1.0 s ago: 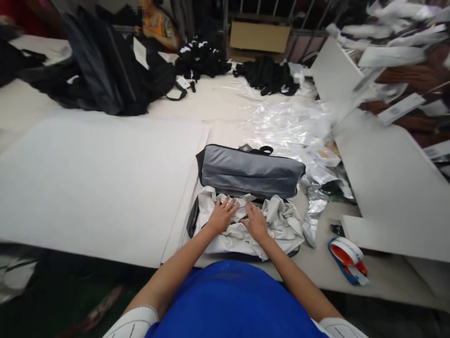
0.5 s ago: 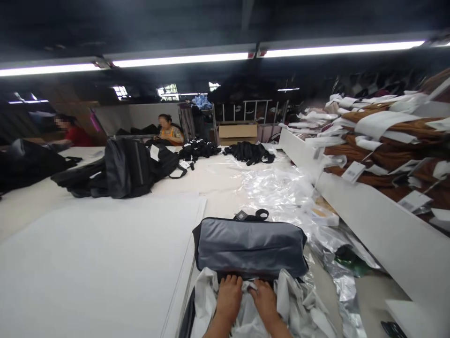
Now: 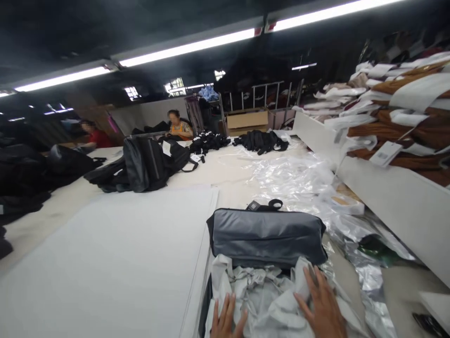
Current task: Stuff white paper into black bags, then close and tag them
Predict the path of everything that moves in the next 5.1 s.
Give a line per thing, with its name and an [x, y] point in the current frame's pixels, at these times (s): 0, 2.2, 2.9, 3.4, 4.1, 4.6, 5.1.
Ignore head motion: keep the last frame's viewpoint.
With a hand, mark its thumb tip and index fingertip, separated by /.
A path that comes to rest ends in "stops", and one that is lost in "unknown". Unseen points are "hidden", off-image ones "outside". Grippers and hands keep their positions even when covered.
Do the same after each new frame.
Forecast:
crumpled white stuffing paper: [267, 300] hidden [274, 297] [323, 322] [266, 302] [273, 301] [280, 305]
right hand: [300, 290]/[307, 268] outside outside outside outside [330, 334]/[328, 331] [286, 276]/[283, 271]

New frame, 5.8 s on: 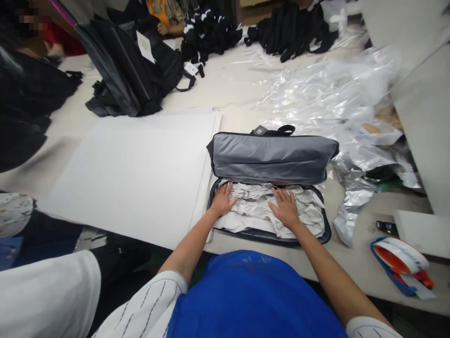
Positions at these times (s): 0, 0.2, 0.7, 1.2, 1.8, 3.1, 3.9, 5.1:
black bag with gray lining: [271, 182] [271, 182] [271, 182] [271, 182] [271, 182] [271, 184] [273, 187] [262, 216]
crumpled white stuffing paper: [266, 209] [265, 213] [264, 209] [268, 210] [271, 211] [269, 211] [277, 219] hidden
left hand: [237, 198]/[232, 183] [236, 201]/[232, 187] [232, 215]/[231, 200] [246, 230]/[233, 207] [239, 222]/[233, 201] [208, 200]/[205, 204] [231, 139]/[223, 143] unknown
right hand: [271, 203]/[273, 189] [279, 201]/[279, 190] [287, 197]/[289, 189] [262, 228]/[262, 218] [282, 236]/[280, 225] [215, 217]/[212, 217] [344, 147]/[335, 160] [338, 232]/[336, 230]

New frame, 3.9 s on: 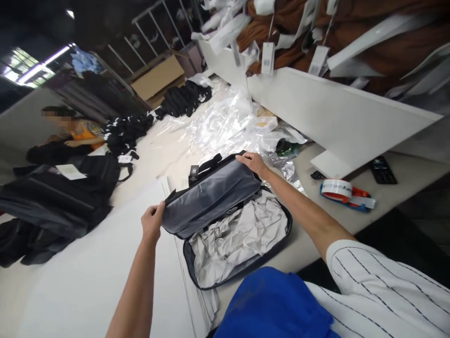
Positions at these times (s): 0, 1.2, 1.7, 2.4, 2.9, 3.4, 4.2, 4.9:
black bag with gray lining: [225, 211] [235, 246] [239, 245] [256, 245] [256, 236] [251, 226] [255, 244] [251, 235]
right hand: [236, 157]/[242, 165] [287, 209]/[286, 207] [286, 221]/[285, 229] [291, 248]/[283, 245] [259, 204]/[256, 204] [259, 201]/[261, 205] unknown

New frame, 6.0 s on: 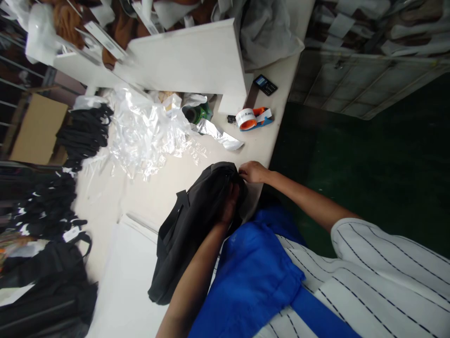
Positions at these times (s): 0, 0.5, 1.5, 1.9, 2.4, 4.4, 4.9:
black bag with gray lining: [195, 228] [193, 227] [188, 222] [190, 223] [190, 223] [197, 214] [165, 236]
right hand: [241, 177]/[240, 177] [236, 177]/[235, 177] [232, 189]/[231, 192] [232, 197]/[229, 198] [224, 216]/[222, 215] [185, 293]/[186, 293] [146, 298]/[150, 293]

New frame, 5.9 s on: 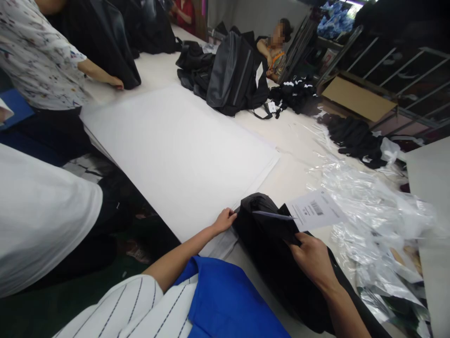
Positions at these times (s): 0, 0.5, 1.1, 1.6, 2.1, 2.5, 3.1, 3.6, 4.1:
black bag with gray lining: [299, 268] [286, 272] [292, 283] [305, 285] [318, 294] [302, 296] [314, 307] [312, 306] [317, 309]
left hand: [237, 212]/[234, 215] [238, 237]/[233, 248] [234, 249]/[228, 252] [233, 233]/[232, 233] [238, 230]/[235, 239] [228, 240]/[225, 243] [222, 263]/[224, 264] [242, 224]/[253, 225] [239, 224]/[237, 229]
right hand: [288, 237]/[289, 244] [307, 286]/[305, 281] [320, 324]/[318, 317] [306, 306]/[299, 298] [313, 271]/[310, 280] [293, 296]/[285, 295] [289, 323]/[280, 320] [293, 331]/[280, 323] [299, 317]/[287, 316]

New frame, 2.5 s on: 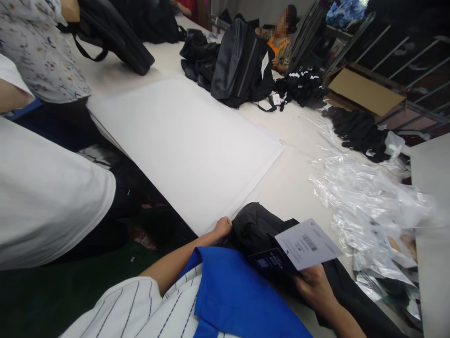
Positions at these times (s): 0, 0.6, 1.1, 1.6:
black bag with gray lining: [302, 270] [313, 280] [312, 279] [316, 280]
left hand: [233, 225]/[231, 227] [228, 244]/[230, 245] [247, 210]/[257, 211] [244, 211]/[242, 215]
right hand: [294, 269]/[287, 269] [290, 292]/[282, 290] [294, 298]/[282, 293] [300, 285]/[289, 285]

